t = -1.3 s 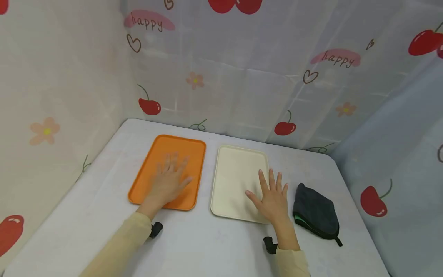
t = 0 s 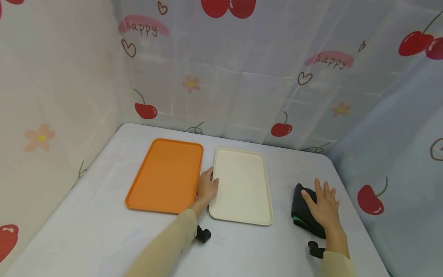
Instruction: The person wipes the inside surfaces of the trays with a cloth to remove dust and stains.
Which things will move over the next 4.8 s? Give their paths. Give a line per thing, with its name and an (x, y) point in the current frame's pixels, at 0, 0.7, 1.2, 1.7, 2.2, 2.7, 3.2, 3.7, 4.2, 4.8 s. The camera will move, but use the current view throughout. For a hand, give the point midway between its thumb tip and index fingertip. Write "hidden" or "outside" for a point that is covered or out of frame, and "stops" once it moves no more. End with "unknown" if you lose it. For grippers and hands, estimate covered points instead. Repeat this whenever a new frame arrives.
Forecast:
cream rectangular tray: (240, 185) (240, 185) (240, 185) (241, 185) (241, 184) (241, 184) (241, 184) (241, 184) (241, 182) (237, 175)
left hand: (217, 173) (216, 175) (215, 172) (216, 171) (217, 171) (219, 174) (219, 173) (217, 169) (217, 166) (213, 161)
right hand: (312, 186) (302, 195) unknown

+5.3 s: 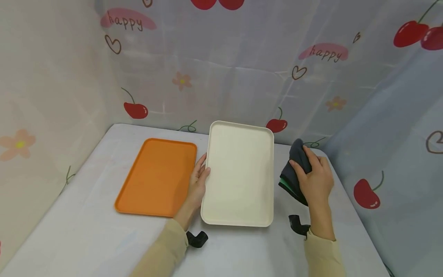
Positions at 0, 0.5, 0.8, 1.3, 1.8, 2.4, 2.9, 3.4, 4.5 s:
cream rectangular tray: (239, 174) (239, 173) (243, 173) (243, 173) (243, 174) (245, 177) (248, 179) (246, 180) (244, 180)
dark gray cloth with green layer: (300, 174) (285, 161) (283, 159) (279, 157) (274, 156) (256, 153) (240, 154) (233, 156) (242, 158)
right hand: (300, 156) (281, 141) (278, 138) (276, 136) (269, 135) (249, 133) (230, 136) (222, 139) (232, 141)

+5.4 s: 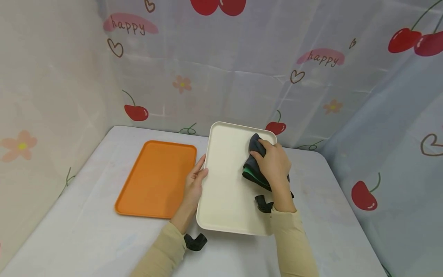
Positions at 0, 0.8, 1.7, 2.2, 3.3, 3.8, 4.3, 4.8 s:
dark gray cloth with green layer: (264, 165) (272, 170) (271, 170) (268, 171) (241, 167) (229, 169) stops
right hand: (257, 146) (268, 150) (268, 150) (264, 151) (233, 149) (220, 150) stops

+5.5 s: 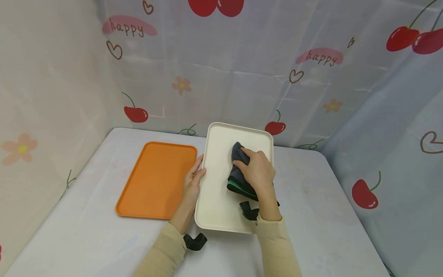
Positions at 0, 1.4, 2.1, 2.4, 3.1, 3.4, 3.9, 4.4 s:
dark gray cloth with green layer: (248, 173) (265, 178) (259, 180) (252, 179) (234, 179) (228, 180) stops
right hand: (239, 155) (260, 158) (254, 160) (246, 160) (225, 161) (216, 163) stops

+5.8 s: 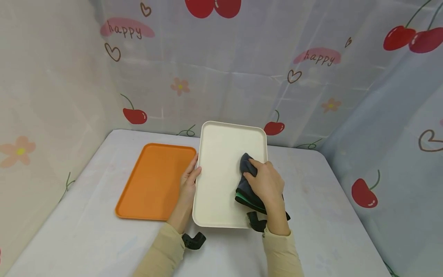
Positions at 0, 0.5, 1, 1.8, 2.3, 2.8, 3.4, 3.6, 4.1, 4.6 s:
dark gray cloth with green layer: (256, 185) (266, 188) (264, 189) (259, 190) (251, 190) (241, 191) (224, 192) (220, 192) (220, 193) (224, 193)
right hand: (249, 166) (260, 168) (260, 168) (255, 169) (246, 170) (234, 171) (213, 174) (209, 175) (208, 175) (212, 175)

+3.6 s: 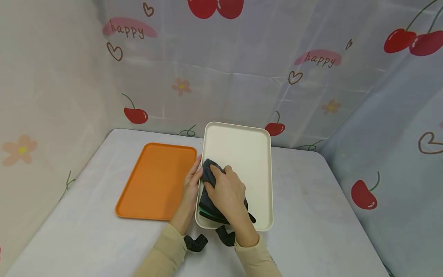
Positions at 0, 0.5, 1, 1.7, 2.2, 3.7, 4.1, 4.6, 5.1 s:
dark gray cloth with green layer: (221, 192) (220, 193) (224, 193) (241, 192) (254, 195) (261, 199) (255, 200) (246, 201) (234, 203)
right hand: (210, 174) (208, 175) (213, 175) (232, 173) (247, 175) (254, 179) (247, 181) (237, 182) (223, 183)

